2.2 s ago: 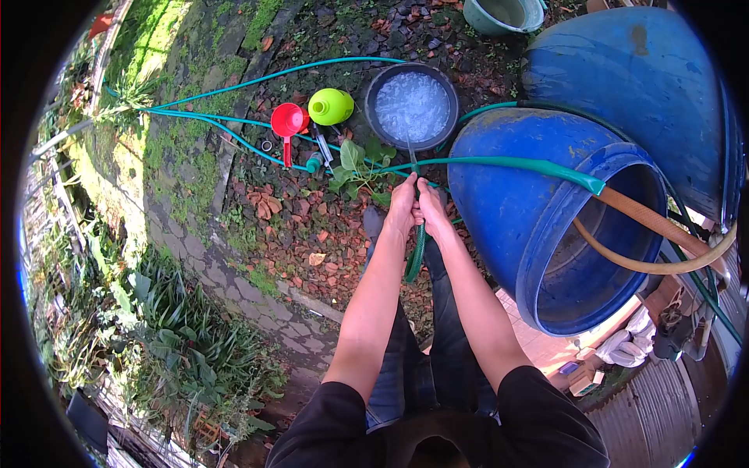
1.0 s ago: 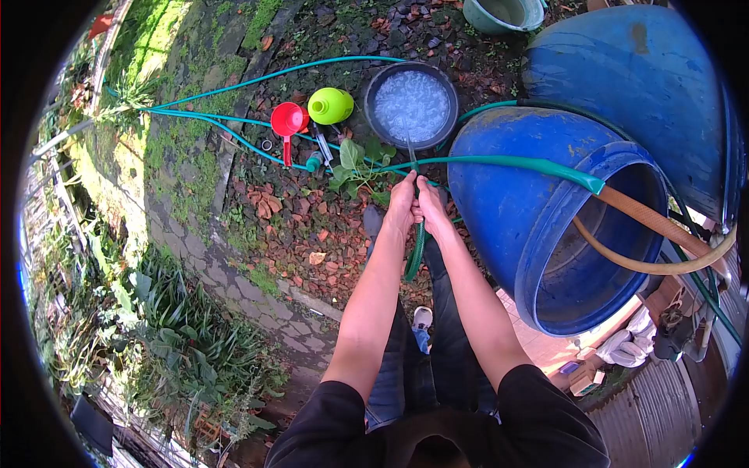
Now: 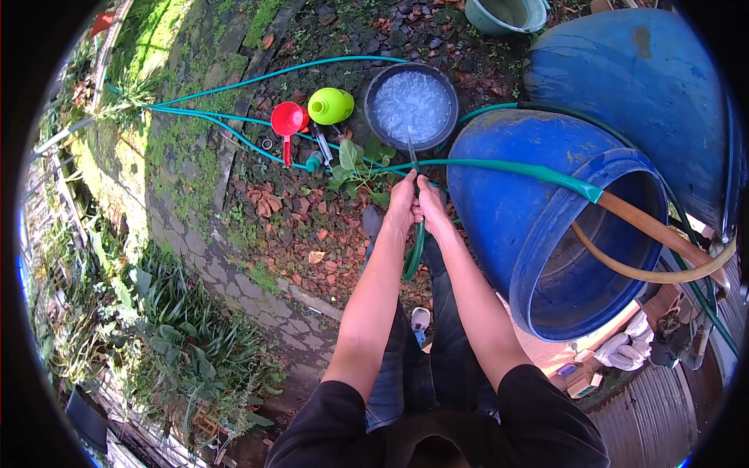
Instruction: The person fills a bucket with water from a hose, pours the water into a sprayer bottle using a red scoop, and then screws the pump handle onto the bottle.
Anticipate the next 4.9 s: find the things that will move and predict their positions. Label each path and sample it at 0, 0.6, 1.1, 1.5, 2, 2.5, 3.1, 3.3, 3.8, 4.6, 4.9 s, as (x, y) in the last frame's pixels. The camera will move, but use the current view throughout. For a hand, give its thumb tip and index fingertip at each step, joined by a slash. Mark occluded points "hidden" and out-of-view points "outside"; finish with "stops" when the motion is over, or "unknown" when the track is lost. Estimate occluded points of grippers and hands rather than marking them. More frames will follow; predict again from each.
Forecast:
dark green garden hose: (419, 234) (421, 228) (421, 223) (422, 222) (419, 218) (407, 212) (398, 200) (397, 195) (401, 191) (402, 176) (396, 168)
left hand: (411, 169)/(419, 185) (412, 163)/(424, 175) (413, 160)/(423, 173) (417, 159)/(420, 176) (414, 160)/(425, 168) (407, 152)/(417, 162) (402, 149)/(410, 159) (401, 147)/(409, 157) (406, 149)/(412, 161) (404, 152)/(410, 163) (399, 142)/(403, 152)
right hand: (420, 174)/(414, 187) (422, 166)/(415, 179) (423, 161)/(416, 175) (426, 161)/(417, 175) (424, 157)/(415, 172) (414, 153)/(403, 168) (404, 167)/(394, 174) (400, 173)/(391, 176) (406, 170)/(397, 176) (407, 165)/(392, 182) (400, 180)/(383, 194)

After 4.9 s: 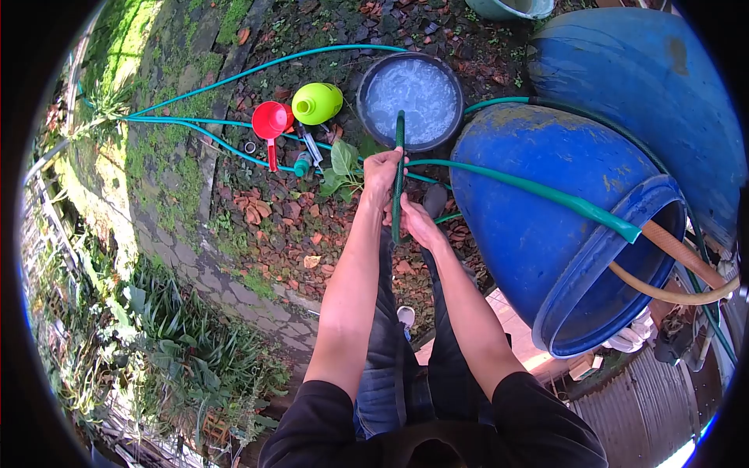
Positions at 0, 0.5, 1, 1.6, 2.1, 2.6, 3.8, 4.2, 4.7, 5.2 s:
dark green garden hose: (399, 178) (395, 164) (373, 144) (364, 149) (366, 155) stops
left hand: (401, 147)/(406, 158) (400, 159)/(401, 170) (376, 140)/(370, 141) (370, 152)/(357, 141) (388, 197)/(386, 197) (650, 368)/(643, 352) unknown
right hand: (404, 191)/(385, 206) (395, 186)/(382, 201) (369, 174)/(364, 177) (368, 171)/(365, 164) (396, 213)/(389, 203) (620, 363)/(621, 341) unknown

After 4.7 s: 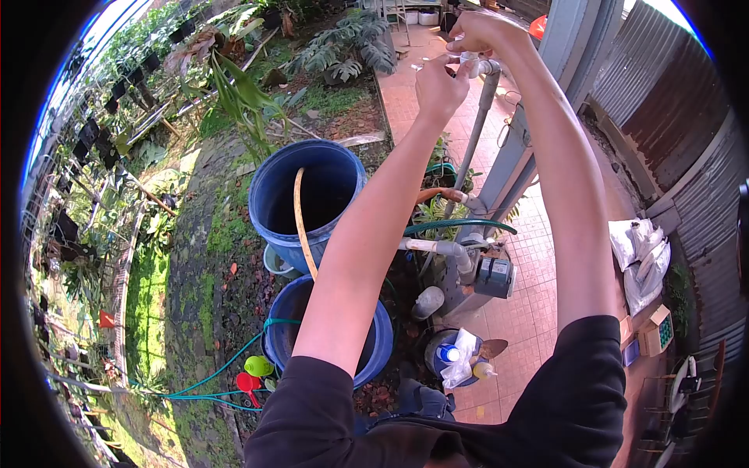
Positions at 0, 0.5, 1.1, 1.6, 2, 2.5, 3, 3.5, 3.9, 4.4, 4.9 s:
dark green garden hose: (279, 375) (279, 375) (279, 375) (279, 375) (279, 375) (283, 373) (282, 369) (265, 359) (270, 331) (289, 331) (304, 317)
water tap valve handle: (470, 49) (464, 51) (434, 65) hidden hidden hidden hidden hidden hidden hidden hidden
left hand: (471, 66)/(459, 63) (468, 69)/(454, 62) (307, 265)/(304, 267) (253, 401)/(257, 404) (263, 394)/(262, 393) (286, 380)/(281, 378) (285, 386)/(284, 382) (277, 391)/(276, 384) (273, 356)/(272, 350) (286, 303)/(291, 310) (295, 334)/(304, 330)
right hand: (450, 49)/(455, 36) (448, 46)/(456, 37) (327, 233)/(335, 219) (259, 405)/(262, 402) (267, 391)/(268, 392) (280, 364)/(288, 359) (277, 370)/(279, 370) (262, 371)/(264, 367) (266, 341)/(272, 329) (284, 350)/(282, 357) (305, 324)/(314, 329)

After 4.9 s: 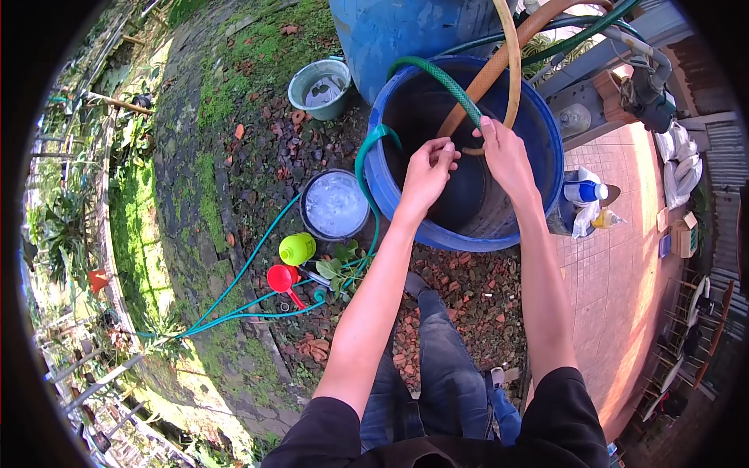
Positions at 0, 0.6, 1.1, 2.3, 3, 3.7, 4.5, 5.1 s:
dark green garden hose: (470, 108) (471, 127) (485, 110) (524, 80) (535, 86) (522, 76) (387, 121) hidden
left hand: (452, 143)/(451, 141) (464, 150)/(456, 140) (503, 123)/(499, 120) (497, 103)/(473, 83) (492, 114)/(469, 95) (459, 126)/(439, 110) (323, 310)/(324, 312) (296, 291)/(298, 291)
right hand: (488, 115)/(484, 132) (481, 157)/(493, 153) (509, 143)/(503, 149) (538, 103)/(548, 112) (534, 106)/(554, 93) (541, 113)/(562, 97) (344, 279)/(338, 271) (305, 255)/(305, 250)

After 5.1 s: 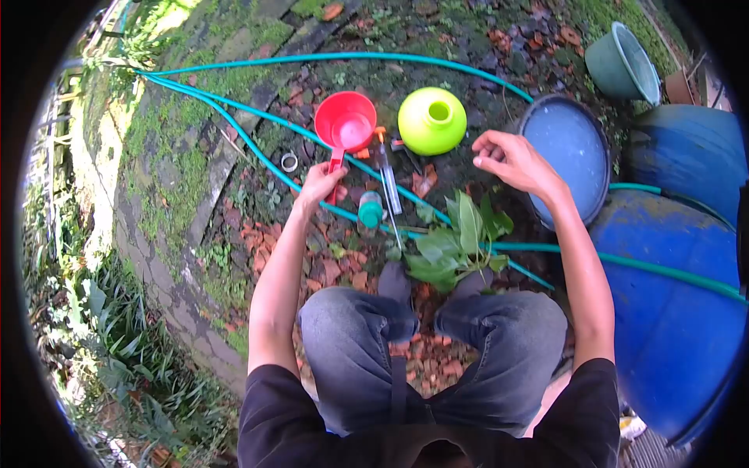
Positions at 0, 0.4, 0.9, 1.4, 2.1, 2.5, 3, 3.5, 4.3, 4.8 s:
red plastic scoop: (345, 123) (337, 47) (605, 69) (604, 156) (571, 153) (558, 161) (616, 177) (674, 191) (689, 146) (690, 140)
lime green sprayer bottle: (432, 121) (432, 121) (432, 121) (432, 124) (447, 122) (470, 128) (572, 169) (575, 156) stops
left hand: (345, 169)/(343, 171) (351, 110)/(343, 116) (568, 184)/(571, 159) (443, 134)/(437, 88) (463, 118)/(457, 87) (506, 122)/(496, 79) (644, 178)/(634, 128) (637, 161)/(628, 118) (644, 162)/(636, 117) (643, 164)/(636, 119)
right hand: (478, 162)/(481, 153) (477, 104)/(471, 117) (604, 87)/(583, 93) (597, 189)/(602, 191) (565, 191)/(577, 189) (560, 189)/(565, 204) (616, 207)/(608, 223) (673, 235)/(662, 254) (691, 208)/(683, 228) (693, 209)/(685, 225)

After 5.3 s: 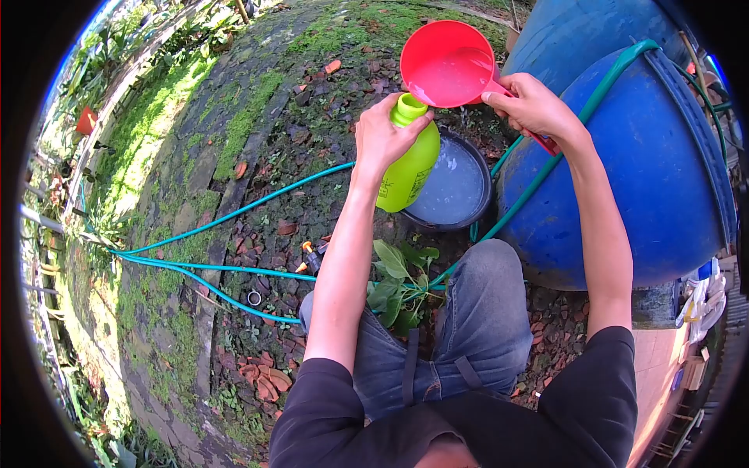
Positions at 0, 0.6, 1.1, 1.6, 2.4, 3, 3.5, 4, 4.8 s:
red plastic scoop: (448, 66) (446, 64) (446, 62) (445, 58) (445, 56) (446, 54) (444, 53) (445, 50) (433, 53)
right hand: (481, 94)/(497, 110) (482, 94)/(493, 105) (481, 92)/(492, 101) (480, 88)/(503, 101) (479, 87)/(500, 93) (480, 87)/(500, 87) (477, 88)/(496, 82) (483, 85)/(495, 73) (473, 99)/(486, 79)

